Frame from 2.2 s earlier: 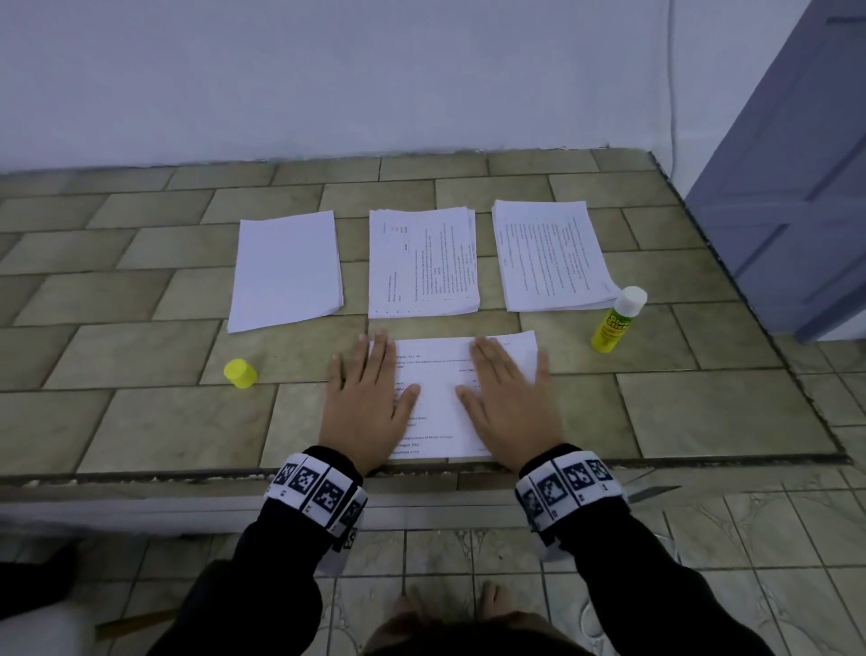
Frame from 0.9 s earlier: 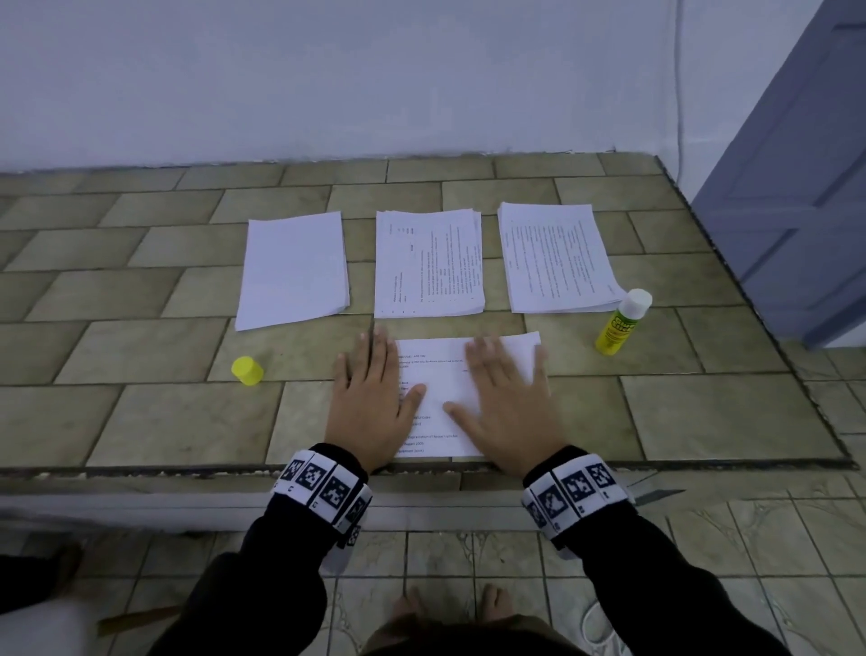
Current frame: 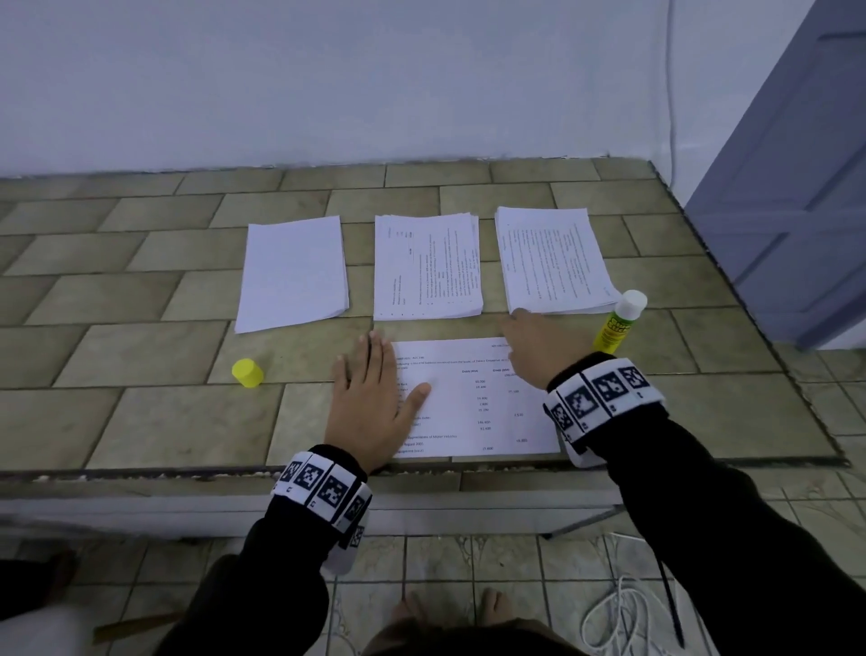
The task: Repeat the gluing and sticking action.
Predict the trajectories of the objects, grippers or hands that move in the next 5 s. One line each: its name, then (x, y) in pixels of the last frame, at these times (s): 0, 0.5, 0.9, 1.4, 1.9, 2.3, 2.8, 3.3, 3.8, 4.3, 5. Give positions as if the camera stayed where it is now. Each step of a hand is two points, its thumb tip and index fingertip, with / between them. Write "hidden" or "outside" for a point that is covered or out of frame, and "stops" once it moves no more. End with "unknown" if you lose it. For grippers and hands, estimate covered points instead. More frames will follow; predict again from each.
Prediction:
yellow glue stick: (620, 323) (620, 323) (620, 323) (620, 323) (620, 323) (620, 323) (620, 323) (613, 322) (539, 318) (493, 320) (410, 320)
sheet printed with a table: (460, 398) (462, 342) (449, 249) (425, 266) stops
blank white sheet: (292, 273) (292, 273) (292, 273) (292, 273) (292, 273) (293, 265) (291, 230) (468, 324) (466, 400) (470, 403) (457, 404)
left hand: (423, 382)/(384, 338) (402, 365)/(361, 319) (410, 372)/(387, 339) (399, 366)/(385, 338) (328, 271)/(295, 264) (332, 303)/(293, 289) (293, 240)/(266, 246) (430, 376)/(433, 334) (424, 457)/(450, 404) (418, 416)/(409, 365) (422, 413)/(402, 365)
right hand: (516, 343)/(510, 341) (541, 280)/(530, 284) (497, 260)/(496, 259) (477, 295)/(474, 284) (471, 267)/(475, 251) (552, 271)/(588, 232) (578, 303)/(629, 278) (598, 334)/(620, 307) (533, 327)/(544, 312) (485, 331)/(498, 311) (409, 338)/(411, 305)

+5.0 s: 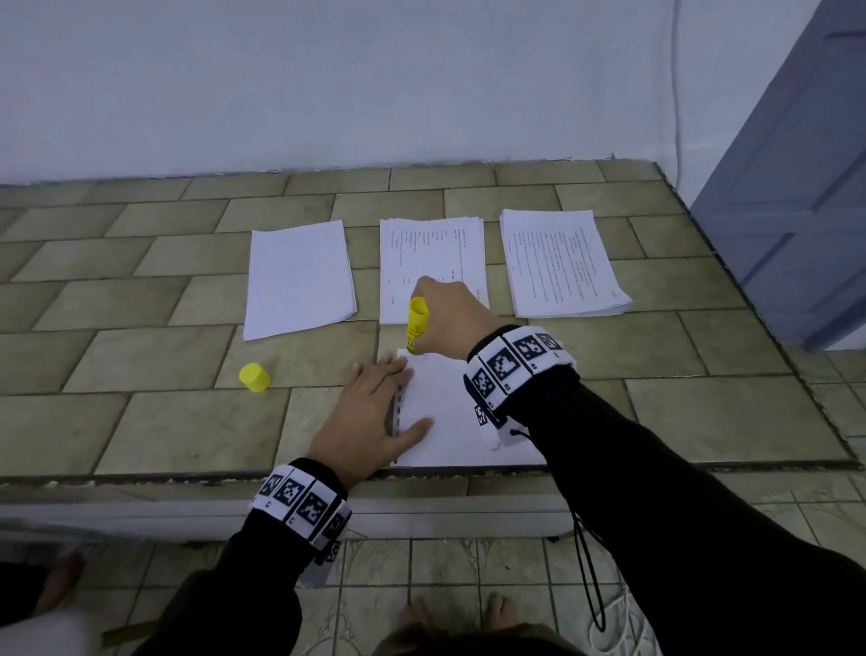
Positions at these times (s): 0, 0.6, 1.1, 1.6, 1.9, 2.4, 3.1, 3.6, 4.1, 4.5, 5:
yellow glue stick: (418, 325) (436, 321) (565, 325) (425, 364) (429, 366) (566, 359) (427, 409) (449, 414) (564, 414) (547, 403) (410, 421)
blank white sheet: (467, 410) (473, 408) (484, 406) (480, 406) (479, 406) (487, 407) stops
left hand: (430, 417)/(410, 369) (430, 418)/(409, 368) (428, 417)/(411, 367) (435, 419)/(414, 367) (431, 418)/(411, 367) (427, 414)/(411, 367) (408, 395)/(408, 370) (400, 394)/(405, 370) (397, 393)/(407, 370) (394, 394)/(407, 370) (404, 400)/(410, 372)
right hand: (416, 342)/(418, 309) (433, 337)/(444, 325) (554, 327)/(566, 336) (417, 384)/(428, 378) (423, 385)/(433, 375) (552, 370)/(567, 377) (419, 424)/(430, 411) (437, 435)/(447, 420) (550, 434)/(552, 431) (527, 425)/(523, 403) (409, 436)/(406, 416)

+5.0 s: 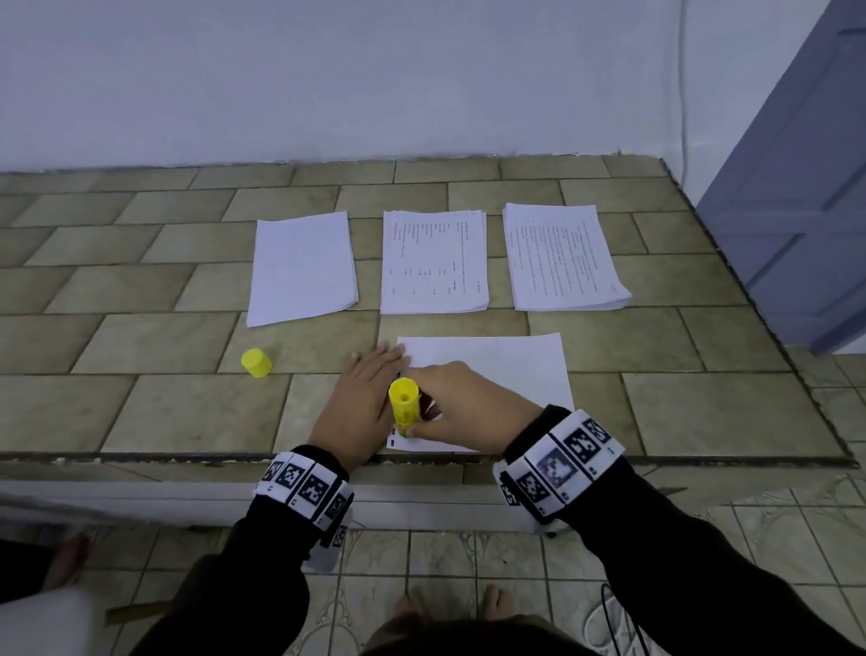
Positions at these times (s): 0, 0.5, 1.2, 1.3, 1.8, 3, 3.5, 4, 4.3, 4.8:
yellow glue stick: (405, 406) (420, 318) (483, 394) (481, 391) (474, 318) (535, 364) (533, 309) (560, 335) (583, 320) (606, 316)
blank white sheet: (483, 390) (459, 382) (464, 368) (462, 369) (461, 374) (474, 370) (467, 373) (461, 370) (457, 372) (450, 374)
left hand: (401, 387)/(408, 361) (395, 380)/(402, 350) (430, 405)/(410, 358) (430, 405)/(410, 359) (429, 406)/(409, 357) (409, 404)/(396, 356) stops
right hand: (404, 422)/(402, 402) (420, 337)/(428, 324) (471, 411)/(480, 405) (470, 409)/(480, 402) (470, 340)/(479, 332) (527, 386)/(524, 366) (525, 329)/(527, 291) (563, 343)/(564, 327) (575, 328)/(595, 309) (590, 329)/(624, 304)

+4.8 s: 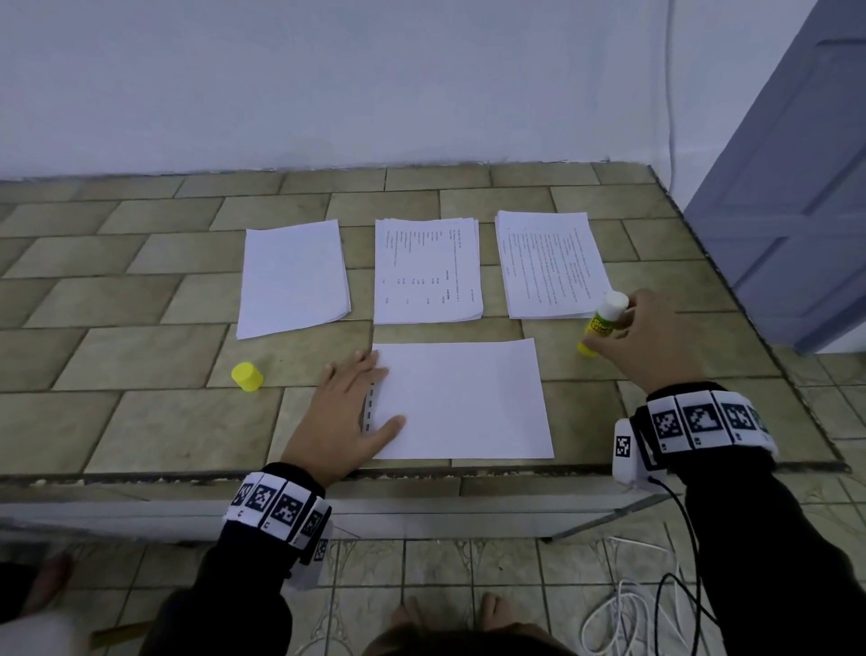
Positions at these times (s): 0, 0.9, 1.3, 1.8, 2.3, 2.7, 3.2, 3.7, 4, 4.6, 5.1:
blank white sheet: (455, 399) (440, 409) (440, 409) (440, 409) (440, 409) (440, 409) (440, 409) hidden hidden hidden hidden
sheet printed with paragraphs: (552, 264) (552, 264) (542, 254) (422, 252) (425, 353) (428, 345) (438, 380) (433, 399) (431, 400) (440, 404) (445, 402)
left hand: (401, 413)/(387, 367) (391, 411)/(372, 364) (390, 412)/(370, 361) (349, 366)/(352, 342) (364, 375)/(345, 313) (365, 373)/(338, 311) (364, 376)/(376, 353) (374, 397)/(379, 373) (372, 400)/(377, 377) (370, 411)/(376, 382) (373, 413)/(383, 387)
right hand: (585, 337)/(618, 312) (531, 302)/(529, 304) (522, 280)/(534, 280) (458, 313)/(459, 280) (482, 393)/(465, 365) (504, 368)/(503, 340) (508, 397)/(504, 370) (514, 414)/(504, 381) (512, 417)/(504, 382) (512, 423)/(501, 386) (514, 425)/(504, 381)

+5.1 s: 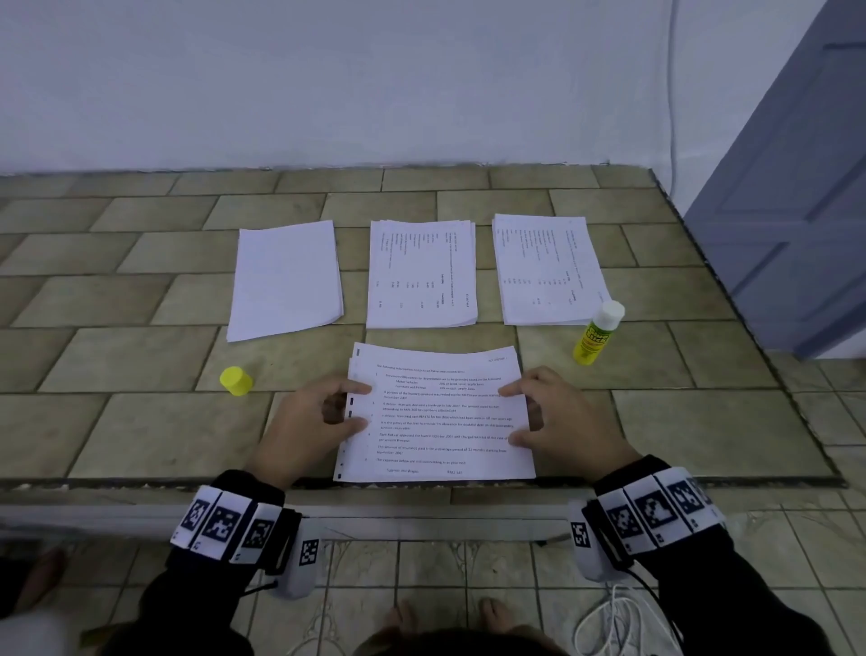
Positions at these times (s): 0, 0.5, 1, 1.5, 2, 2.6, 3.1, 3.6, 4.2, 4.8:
left hand: (364, 420)/(374, 394) (363, 421)/(369, 392) (358, 428)/(365, 400) (357, 427)/(366, 387) (393, 399)/(378, 352) (386, 396)/(372, 352) (384, 391)/(372, 347) (387, 399)/(376, 362) stops
right hand: (507, 434)/(498, 389) (506, 437)/(497, 391) (507, 437)/(497, 391) (505, 433)/(496, 387) (475, 413)/(485, 389) (461, 397)/(480, 351) (469, 397)/(492, 360) (415, 410)/(436, 362) (406, 418)/(416, 364) (450, 397)/(474, 358)

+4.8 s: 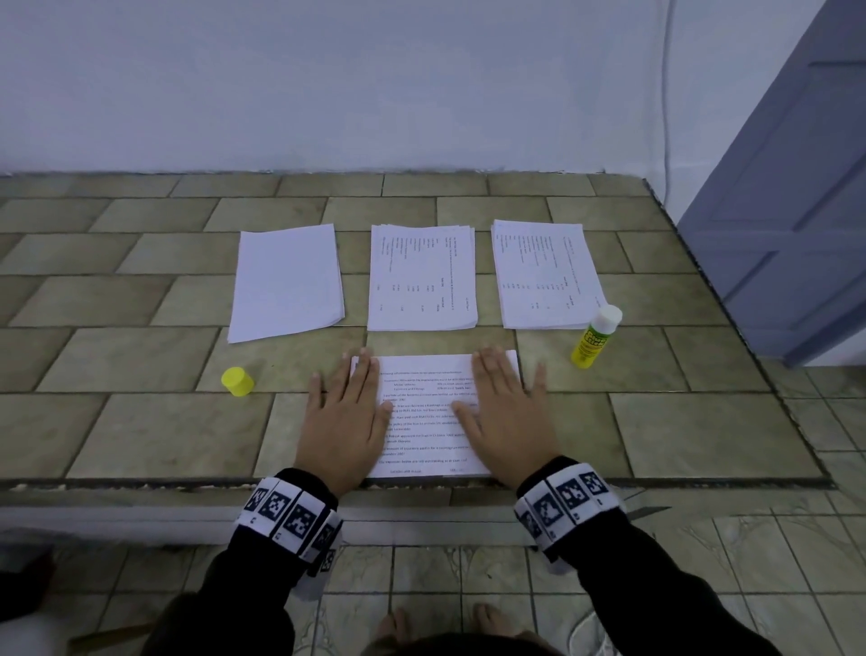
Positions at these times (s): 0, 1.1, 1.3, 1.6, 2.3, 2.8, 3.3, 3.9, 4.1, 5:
yellow glue stick: (595, 337) (595, 337) (595, 337) (595, 337) (595, 337) (595, 337) (595, 337) (595, 337) (595, 337) (573, 344)
sheet printed with paragraphs: (426, 415) (437, 416) (438, 417) (441, 395) (421, 280) (427, 273) (419, 276) stops
blank white sheet: (287, 283) (287, 283) (287, 283) (287, 283) (287, 283) (287, 283) (287, 283) (287, 283) (287, 283) (283, 241)
left hand: (387, 400)/(374, 362) (394, 401)/(369, 360) (397, 404)/(368, 357) (391, 394)/(355, 340) (389, 397)/(375, 366) (388, 396)/(375, 364) (387, 395)/(373, 366) (337, 292)/(332, 275) (317, 279)/(290, 275) (280, 242)/(267, 248)
right hand: (451, 399)/(474, 361) (491, 374)/(483, 358) (501, 352)/(495, 355) (503, 329)/(496, 334) (485, 288)/(483, 294) (468, 307)/(465, 302) (470, 302)/(470, 294) (541, 282)/(559, 247) (563, 300)/(608, 261) (566, 346)/(579, 326)

